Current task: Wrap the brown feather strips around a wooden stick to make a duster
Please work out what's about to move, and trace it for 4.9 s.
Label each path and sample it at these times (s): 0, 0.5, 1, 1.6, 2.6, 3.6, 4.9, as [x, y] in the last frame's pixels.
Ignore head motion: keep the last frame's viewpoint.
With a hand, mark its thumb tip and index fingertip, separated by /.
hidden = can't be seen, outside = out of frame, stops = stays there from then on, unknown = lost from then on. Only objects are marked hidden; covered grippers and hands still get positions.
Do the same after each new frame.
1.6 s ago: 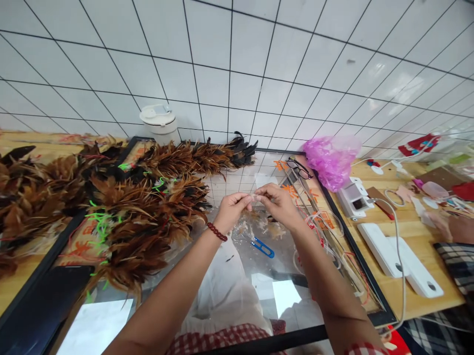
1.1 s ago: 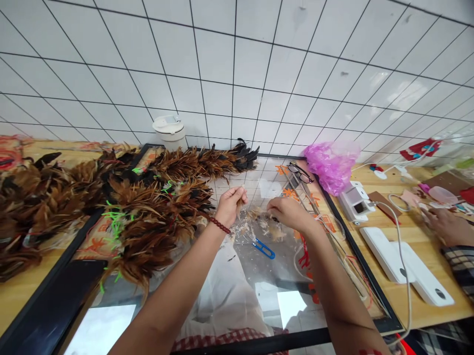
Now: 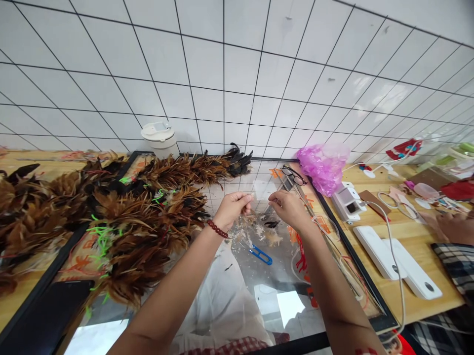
small bunch of brown feathers: [247, 206] [236, 205] [247, 212] [253, 211] [246, 209] [250, 210] [257, 213]
left hand: [256, 196]/[252, 202] [242, 191]/[240, 198] [249, 194]/[248, 199] [257, 200]/[256, 203] [253, 196]/[252, 201] [256, 197]/[254, 203] [265, 204]/[264, 211]
right hand: [272, 202]/[269, 202] [258, 207]/[256, 209] [249, 203]/[253, 210] [257, 199]/[259, 204] [269, 223]/[271, 223] [262, 200]/[260, 195] [261, 198]/[260, 203]

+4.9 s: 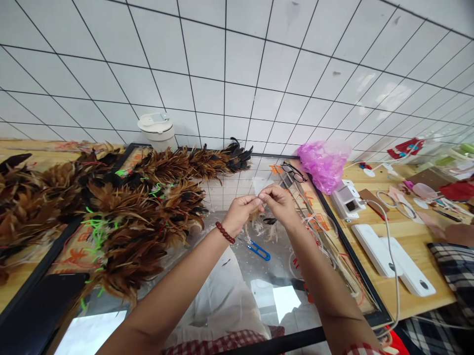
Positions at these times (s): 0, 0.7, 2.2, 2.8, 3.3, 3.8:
small bunch of brown feathers: [257, 208] [239, 196] [251, 208] [253, 209] [251, 211] [257, 209]
left hand: [265, 199]/[264, 206] [243, 183]/[243, 189] [259, 197]/[258, 204] [260, 199]/[259, 205] [257, 194]/[257, 197] [266, 200]/[266, 206]
right hand: [261, 193]/[260, 198] [285, 218]/[274, 215] [281, 219]/[279, 221] [272, 210]/[269, 211] [260, 208]/[254, 208] [268, 189]/[267, 189]

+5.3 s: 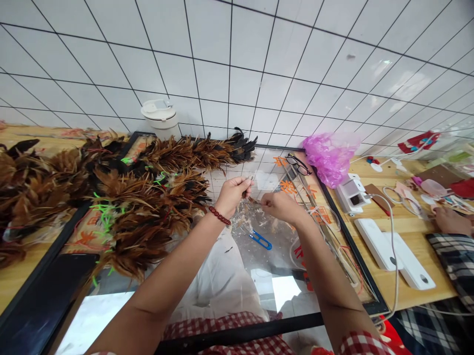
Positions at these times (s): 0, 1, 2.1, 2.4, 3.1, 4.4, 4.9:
small bunch of brown feathers: [247, 190] [253, 195] [249, 193] [254, 194] [237, 185] [251, 195] [244, 191]
left hand: [255, 181]/[253, 186] [260, 186]/[257, 195] [257, 181]/[254, 188] [261, 184]/[260, 188] [240, 170]/[241, 177] [259, 186]/[256, 192] [252, 179]/[249, 185]
right hand: [266, 206]/[263, 209] [263, 186]/[263, 190] [266, 196]/[266, 197] [263, 191]/[264, 192] [266, 197]/[264, 196] [276, 198]/[270, 196] [281, 220]/[276, 222]

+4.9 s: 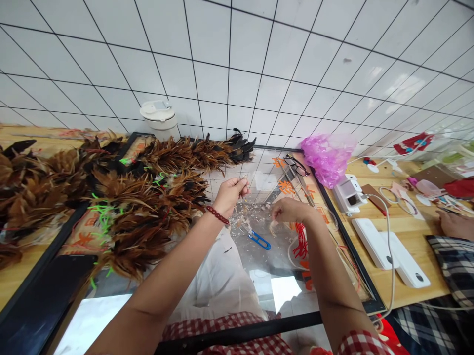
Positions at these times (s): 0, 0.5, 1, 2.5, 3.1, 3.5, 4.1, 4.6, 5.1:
small bunch of brown feathers: [244, 191] [260, 203] [251, 194] [258, 205] [238, 194] [231, 196] [236, 196] [248, 199] [251, 200]
left hand: [251, 179]/[248, 186] [266, 195]/[266, 202] [258, 186]/[257, 191] [271, 195]/[266, 202] [245, 182]/[244, 190] [235, 182]/[234, 188] [239, 183]/[239, 190] [254, 189]/[255, 191] [257, 191]/[254, 200]
right hand: [279, 221]/[275, 222] [268, 195]/[263, 198] [287, 203]/[284, 207] [267, 190]/[259, 187] [256, 197]/[252, 195] [258, 210]/[255, 214] [259, 188]/[263, 183] [250, 194]/[260, 194] [255, 193]/[252, 186]

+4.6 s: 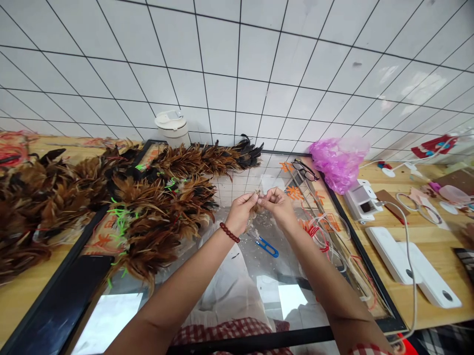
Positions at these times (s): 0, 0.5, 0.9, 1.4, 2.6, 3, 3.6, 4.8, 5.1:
small bunch of brown feathers: [256, 205] [258, 206] [263, 207] [258, 206] [220, 202] [223, 200] [224, 202] [229, 203] [234, 203]
short red string: hidden hidden hidden hidden hidden hidden [310, 229] [308, 213] [243, 192]
left hand: [262, 194]/[263, 196] [265, 196]/[262, 206] [272, 202]/[265, 211] [266, 196]/[264, 203] [225, 187]/[225, 192] [225, 182]/[226, 187] [227, 184]/[228, 190] [235, 190]/[234, 197] [240, 196]/[242, 199]
right hand: [257, 200]/[268, 199] [263, 198]/[260, 191] [268, 203]/[264, 200] [266, 196]/[261, 187] unknown

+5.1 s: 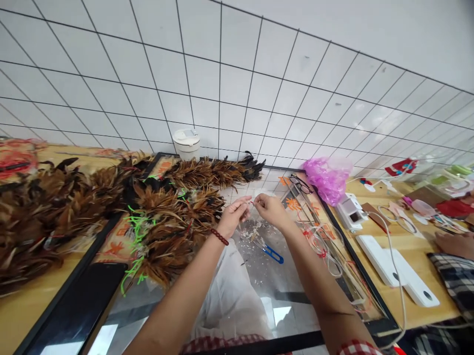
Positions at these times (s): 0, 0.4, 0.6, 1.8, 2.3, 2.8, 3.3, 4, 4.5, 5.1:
small bunch of brown feathers: [244, 211] [247, 210] [248, 211] [243, 213] [257, 221] [256, 219] [259, 222] [246, 217] [247, 212] [255, 214]
short red string: [251, 201] [249, 205] [250, 205] [251, 206] [259, 215] [261, 214] [261, 216] [254, 207] [250, 203] [253, 204]
left hand: [250, 205]/[251, 208] [249, 206]/[248, 214] [252, 206]/[250, 214] [249, 204]/[249, 209] [262, 222]/[259, 230] [262, 219]/[261, 227] [264, 222]/[264, 231] [251, 206]/[248, 209] [249, 205]/[246, 202] [256, 209]/[252, 201]
right hand: [256, 204]/[255, 205] [249, 209]/[247, 200] [250, 208]/[246, 201] [260, 206]/[257, 207] [260, 209]/[252, 213] [264, 210]/[259, 214] [262, 210]/[260, 215] [263, 205]/[261, 206] [252, 202]/[253, 206] [254, 202]/[254, 204]

